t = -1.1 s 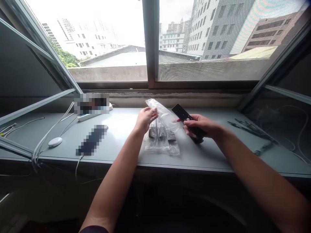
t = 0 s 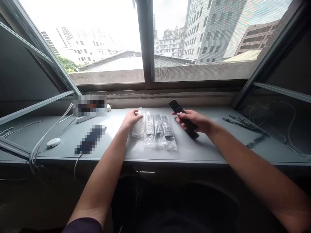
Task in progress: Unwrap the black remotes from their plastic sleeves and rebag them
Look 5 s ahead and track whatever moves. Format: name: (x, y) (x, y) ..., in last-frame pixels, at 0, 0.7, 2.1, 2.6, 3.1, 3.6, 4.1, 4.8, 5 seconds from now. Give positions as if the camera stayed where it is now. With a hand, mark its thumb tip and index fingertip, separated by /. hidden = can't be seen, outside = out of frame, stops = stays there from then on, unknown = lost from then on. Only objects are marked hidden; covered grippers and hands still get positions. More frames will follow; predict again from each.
black remote control: (183, 116) (183, 115) (170, 111) (161, 109) (164, 111) (167, 105) (171, 107) (171, 105) (168, 103)
clear plastic sleeve: (139, 124) (117, 128) stops
left hand: (144, 117)/(140, 113) (126, 117)/(121, 117) (157, 94)/(158, 101) (151, 98)/(155, 103) (151, 100)/(153, 106) (155, 101)/(159, 105) (166, 117)/(166, 111) (156, 109)/(157, 108) (153, 108)/(154, 108)
right hand: (177, 115)/(174, 115) (178, 115)/(174, 115) (165, 106)/(164, 110) (163, 120)/(163, 114) (168, 113)/(167, 114) (169, 111)/(167, 110) (165, 119)/(167, 112) (164, 119)/(168, 113) (165, 115)/(173, 112)

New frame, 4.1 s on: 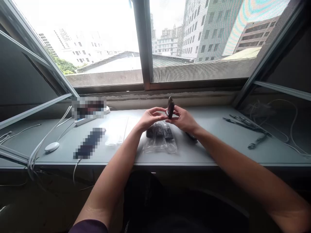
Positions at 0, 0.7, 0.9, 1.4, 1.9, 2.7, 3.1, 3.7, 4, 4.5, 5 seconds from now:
black remote control: (170, 108) (170, 107) (168, 105) (169, 115) (172, 111) (175, 122) (177, 129) (177, 131) (177, 131) (177, 131) (180, 135)
left hand: (166, 119)/(166, 112) (155, 111)/(156, 110) (152, 110)/(154, 109) stops
right hand: (164, 121)/(166, 113) (164, 121)/(168, 114) (165, 117)/(172, 113) (168, 116)/(172, 113) (169, 110)/(170, 113) (168, 115)/(170, 112) (170, 122)/(173, 120) (174, 119)/(173, 119) (170, 123)/(171, 119) (171, 122)/(172, 118) (166, 125)/(166, 121)

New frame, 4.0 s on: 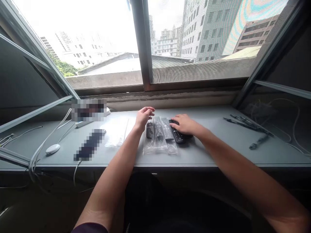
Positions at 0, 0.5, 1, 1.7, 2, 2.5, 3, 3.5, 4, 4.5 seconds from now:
black remote control: (168, 131) (168, 131) (168, 131) (168, 132) (169, 132) (174, 130) (172, 130) (170, 128) (167, 124) (170, 125)
clear plastic sleeve: (169, 135) (169, 135) (169, 135) (170, 135) (170, 135) (175, 131) (173, 130) (172, 127) (168, 124) (166, 120)
left hand: (152, 111)/(153, 111) (152, 112)/(154, 111) (152, 111)/(153, 111) (152, 112)/(154, 111) (153, 111)/(154, 111) (153, 110)/(154, 110) (159, 108)/(159, 115) (157, 107)/(159, 110) (154, 103)/(155, 112) (157, 105)/(158, 116)
right hand: (171, 123)/(171, 119) (171, 122)/(172, 119) (166, 126)/(166, 121) (169, 125)/(165, 126) (170, 123)/(166, 123) (171, 119)/(170, 118) (167, 116)/(169, 115) (165, 117)/(163, 116) (165, 125)/(163, 125) (165, 123)/(164, 124)

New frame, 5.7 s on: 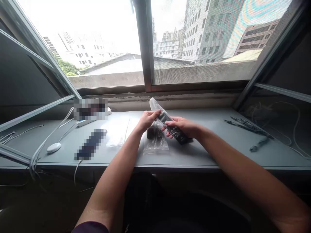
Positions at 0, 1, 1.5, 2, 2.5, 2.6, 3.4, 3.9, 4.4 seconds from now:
black remote control: (174, 127) (182, 123) (180, 125) (182, 139) (182, 136) (181, 133) stops
clear plastic sleeve: (162, 114) (147, 107) (151, 106) (153, 121) (156, 116) (158, 116) (118, 130) (119, 133) (119, 133)
left hand: (162, 110)/(159, 120) (145, 103)/(143, 108) (154, 107)/(153, 109) (146, 106)/(151, 107) (146, 105)/(150, 107) (151, 108)/(151, 108) (119, 122)/(117, 117) (128, 130)/(121, 119) (172, 117)/(171, 111)
right hand: (165, 124)/(163, 124) (170, 114)/(169, 113) (168, 117)/(165, 115) (168, 140)/(159, 139) (168, 136)/(159, 134) (167, 132)/(159, 130) (167, 125)/(163, 125) (167, 124)/(164, 125) (168, 131)/(168, 127)

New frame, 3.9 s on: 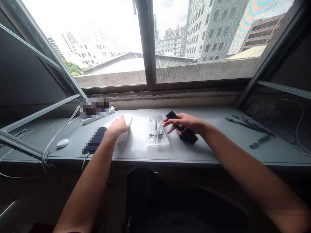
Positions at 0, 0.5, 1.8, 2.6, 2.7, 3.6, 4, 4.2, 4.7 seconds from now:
black remote control: (182, 127) (181, 128) (179, 112) (178, 113) (177, 114) (178, 108) (178, 109) (175, 110) (176, 112)
left hand: (130, 127)/(124, 117) (173, 114)/(172, 109) (144, 102)/(151, 107) stops
right hand: (168, 121)/(165, 122) (168, 127)/(169, 124) (178, 106)/(172, 109) (175, 115)/(175, 110) (176, 116)/(175, 111) (179, 103)/(173, 106) (177, 104)/(175, 108) (175, 106)/(174, 109) (172, 116)/(174, 110)

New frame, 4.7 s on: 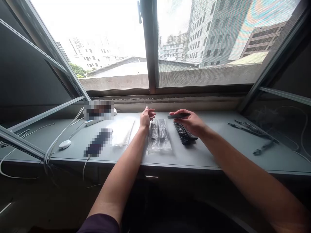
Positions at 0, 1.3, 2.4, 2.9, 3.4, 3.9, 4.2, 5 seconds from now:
black remote control: (179, 116) (175, 113) (170, 132) (174, 132) stops
right hand: (174, 120)/(176, 114) (175, 115)/(173, 111) (167, 131)/(168, 128) (170, 131)/(168, 127) (171, 127)/(169, 125) (172, 125)/(170, 120) (171, 125)/(170, 120) (171, 126)/(171, 124)

